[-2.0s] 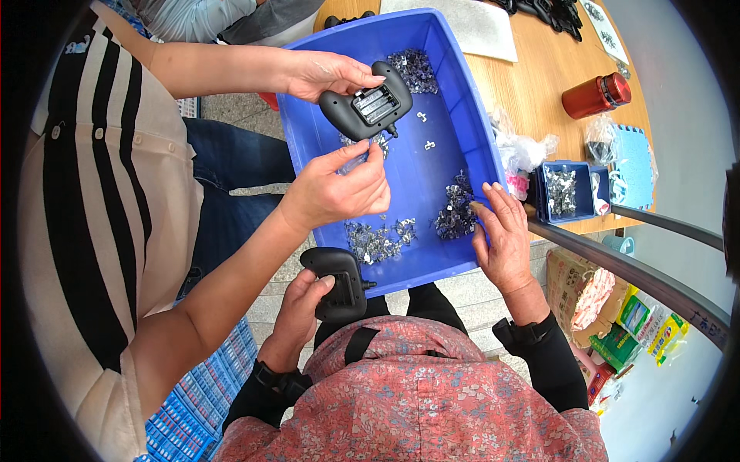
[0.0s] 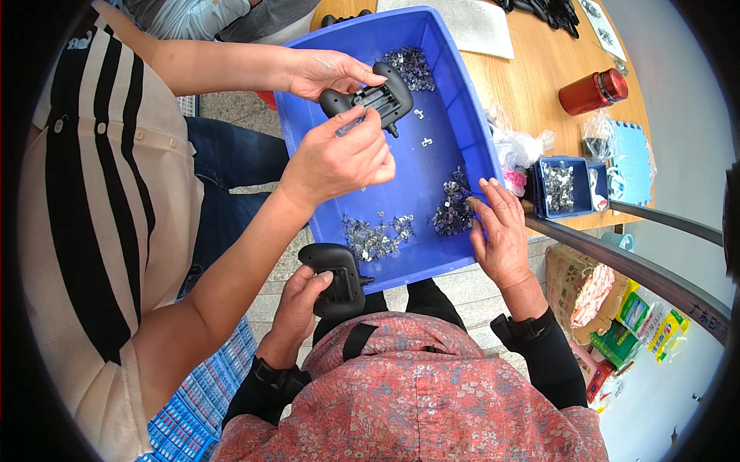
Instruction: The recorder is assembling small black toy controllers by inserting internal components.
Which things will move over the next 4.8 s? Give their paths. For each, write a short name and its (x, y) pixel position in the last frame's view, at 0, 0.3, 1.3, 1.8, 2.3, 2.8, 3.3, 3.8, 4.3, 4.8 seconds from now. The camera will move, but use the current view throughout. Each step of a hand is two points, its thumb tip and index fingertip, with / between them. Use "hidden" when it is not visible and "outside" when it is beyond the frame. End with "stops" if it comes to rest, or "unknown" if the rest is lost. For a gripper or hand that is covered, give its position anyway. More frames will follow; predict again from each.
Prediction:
black toy controller: hidden (337, 280) (335, 280) (338, 281) (338, 280) (336, 281) (337, 282) (336, 282) (341, 287) (373, 257)

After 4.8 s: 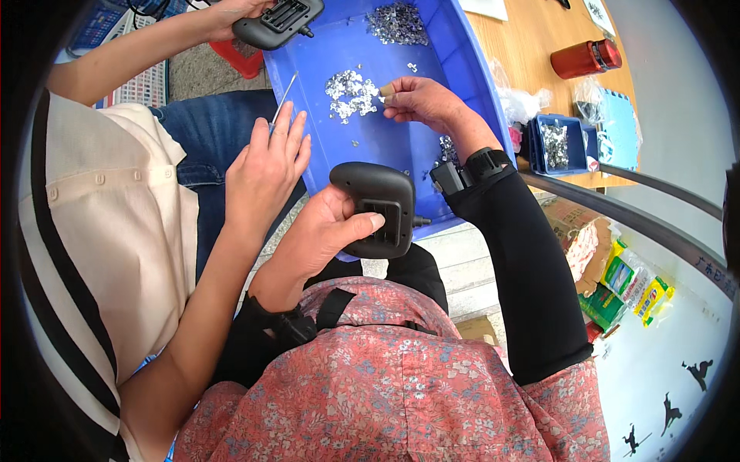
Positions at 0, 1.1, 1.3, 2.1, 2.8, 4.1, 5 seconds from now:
black toy controller: (378, 213) (378, 179) (379, 179) (374, 220) (380, 189) (399, 165) (417, 183)
small metal battery contact: (380, 99) (386, 98) (389, 95) (383, 129) (417, 100) (428, 175) (418, 165)
left hand: (378, 219)/(386, 187) (378, 174)/(387, 159) (381, 176)/(389, 160) (371, 223)/(387, 204) (382, 184)/(394, 171) (418, 170)/(416, 153) (429, 185)/(438, 171)
right hand: (386, 100)/(382, 95) (392, 94)/(388, 92) (397, 90)/(393, 89) (390, 121)/(389, 113) (429, 110)/(429, 101) (434, 178)/(440, 172) (454, 175)/(458, 162)

